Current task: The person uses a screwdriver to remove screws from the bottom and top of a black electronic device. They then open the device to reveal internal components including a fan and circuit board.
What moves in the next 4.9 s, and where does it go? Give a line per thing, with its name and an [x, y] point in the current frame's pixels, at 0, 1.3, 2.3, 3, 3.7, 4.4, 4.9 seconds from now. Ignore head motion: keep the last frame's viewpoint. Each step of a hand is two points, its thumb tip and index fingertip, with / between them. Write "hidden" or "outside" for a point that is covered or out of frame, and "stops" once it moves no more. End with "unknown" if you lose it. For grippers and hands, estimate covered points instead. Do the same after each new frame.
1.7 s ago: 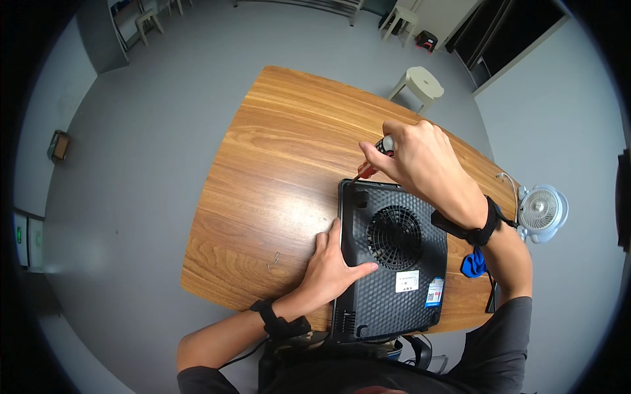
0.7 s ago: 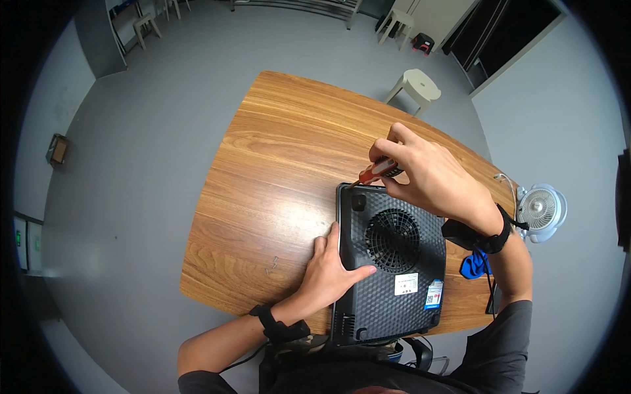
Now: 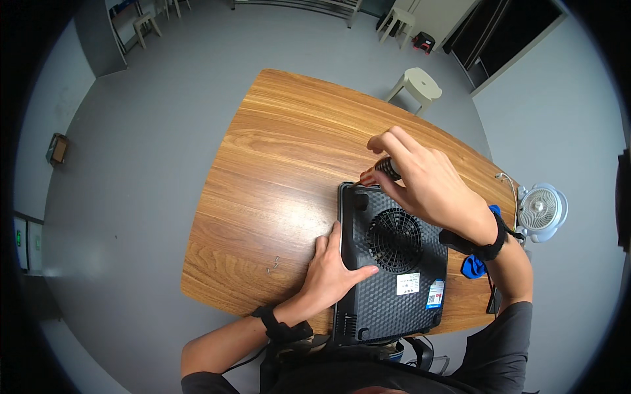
red-handled screwdriver: [375, 174] [379, 174] [380, 181] [401, 172] [477, 195] [473, 241] [453, 246]
black device casing with fan vent: [392, 264] [392, 264] [392, 263] [391, 262] [388, 261] [371, 244] [377, 249]
left hand: [372, 270]/[338, 220] [374, 271]/[338, 222] [373, 270]/[334, 224] [371, 269]/[332, 221] [343, 204]/[339, 210] [340, 187]/[320, 181] [343, 192]/[335, 185]
right hand: [379, 179]/[380, 152] [382, 181]/[388, 158] [398, 193]/[386, 172] [407, 171]/[414, 150] [477, 191]/[481, 178] [466, 241]/[473, 233] [443, 254]/[454, 243]

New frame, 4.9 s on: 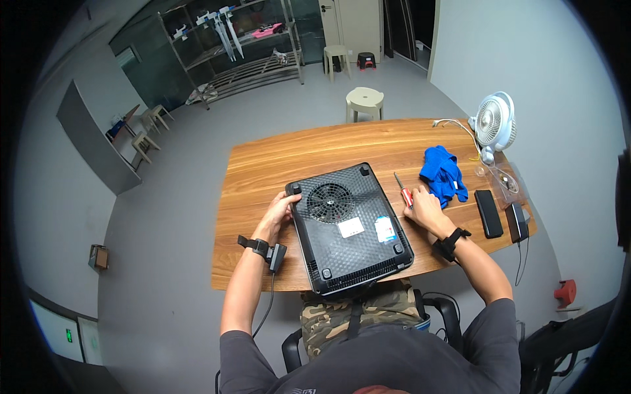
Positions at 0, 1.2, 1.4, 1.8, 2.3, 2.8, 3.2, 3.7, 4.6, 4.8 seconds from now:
red-handled screwdriver: [406, 196] [389, 180] stops
right hand: [408, 208]/[414, 195] [317, 178]/[323, 172] [309, 180]/[310, 173] [299, 184]/[298, 183] [297, 184]/[295, 186] stops

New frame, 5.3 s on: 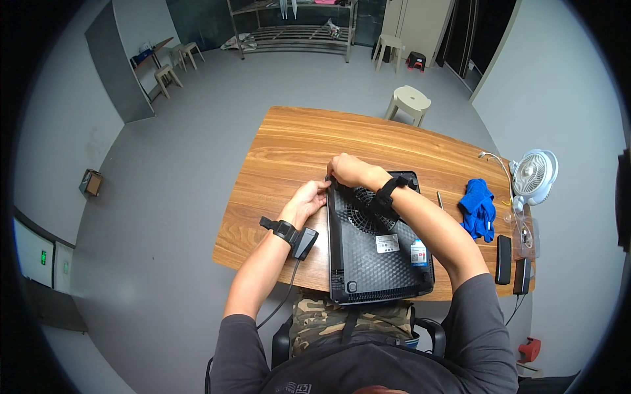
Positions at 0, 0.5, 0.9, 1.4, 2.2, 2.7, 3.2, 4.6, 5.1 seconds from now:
red-handled screwdriver: [441, 201] [441, 201] [441, 201] [441, 201] [441, 201] [447, 222] [431, 155] [314, 148] [314, 148]
left hand: [328, 182]/[331, 180] [328, 182]/[331, 180] [329, 183]/[332, 182] [329, 182]/[332, 181] [324, 180]/[329, 181] [325, 178]/[328, 179] [330, 180]/[334, 179] [340, 187]/[344, 186] [340, 187]/[344, 187]
right hand: [336, 174]/[332, 175] [337, 176]/[332, 176] [335, 180]/[332, 179] [332, 178]/[334, 181] [409, 170]/[412, 168] [434, 232]/[448, 220] [434, 162]/[438, 151] [340, 154]/[354, 147] [340, 157]/[356, 149]

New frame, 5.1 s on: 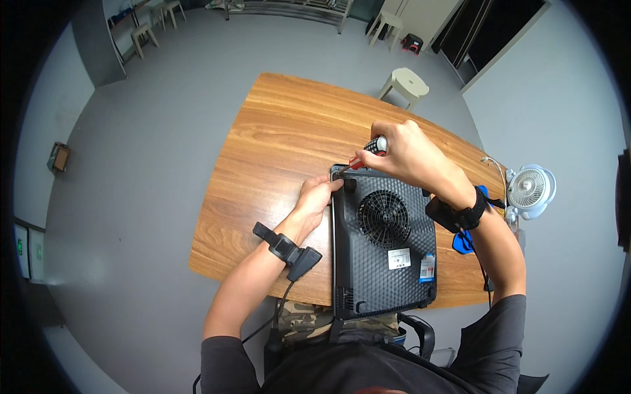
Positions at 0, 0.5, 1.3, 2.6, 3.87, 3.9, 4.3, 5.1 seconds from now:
red-handled screwdriver: [362, 158] [377, 153] [393, 148] [399, 146] [402, 159] [403, 159] [405, 160] [413, 155]
right hand: [362, 154]/[379, 144] [359, 152]/[382, 150] [358, 161]/[375, 142] [365, 158]/[373, 136] [364, 172]/[365, 145] [364, 172]/[365, 145] [376, 167]/[370, 157] [377, 161]/[375, 151]

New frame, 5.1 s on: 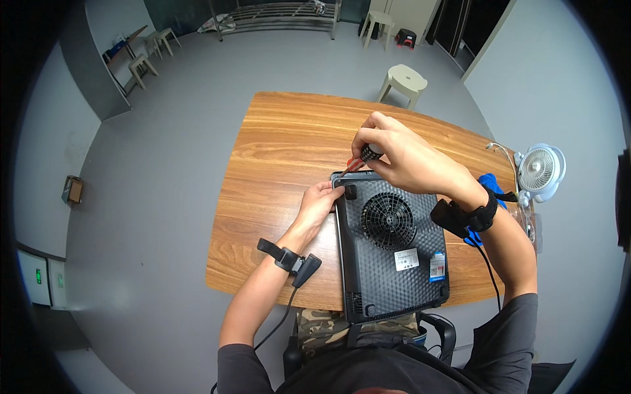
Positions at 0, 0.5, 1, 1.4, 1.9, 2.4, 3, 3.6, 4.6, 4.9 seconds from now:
red-handled screwdriver: [361, 160] [373, 158] [385, 163] [392, 165] [390, 168] [389, 171] [418, 172] [434, 192] [456, 211] [460, 209]
small metal screw: hidden hidden hidden [338, 176] [338, 178] [343, 181] [298, 197] [275, 230] hidden hidden
left hand: [342, 188]/[344, 188] [343, 187]/[340, 191] [336, 185]/[332, 180] [334, 175]/[334, 178] [336, 175]/[331, 181] [344, 177]/[342, 182] [294, 193]/[292, 196] [271, 226]/[268, 224] [436, 242]/[457, 213] [427, 245]/[430, 216]
right hand: [367, 165]/[363, 156] [385, 161]/[378, 151] [394, 166]/[387, 154] [399, 168]/[392, 156] [395, 170]/[390, 157] [394, 172]/[388, 158] [422, 174]/[422, 159] [439, 194]/[442, 180] [443, 225]/[454, 203] [454, 221]/[462, 203]

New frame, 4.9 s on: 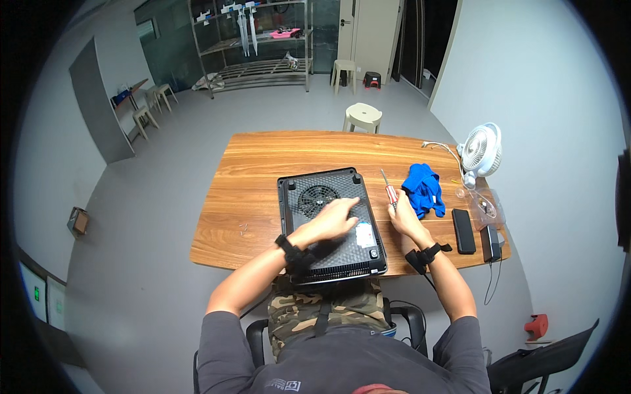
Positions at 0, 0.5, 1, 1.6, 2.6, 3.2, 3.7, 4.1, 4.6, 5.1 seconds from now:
red-handled screwdriver: [391, 194] [392, 207] [391, 206] [386, 203] [392, 202] stops
black device casing with fan vent: [332, 225] [332, 225] [332, 225] [332, 225] [330, 227] [329, 226] [332, 224] [327, 212] [303, 206] [253, 203]
left hand: [356, 220]/[356, 198] [310, 229]/[300, 206] [309, 234]/[299, 209] [309, 235]/[300, 209] [311, 262]/[295, 230] [305, 264]/[291, 229] [302, 264]/[293, 231] [299, 255]/[287, 227] [286, 230]/[279, 210] [231, 195]/[234, 181]
right hand: [390, 206]/[396, 190] [392, 220]/[398, 203] [389, 223]/[396, 209] [390, 224]/[400, 206] [373, 240]/[378, 232] [373, 243]/[379, 232] [380, 232]/[385, 225] [370, 216]/[370, 203] [325, 204]/[318, 190] [267, 221]/[260, 194]

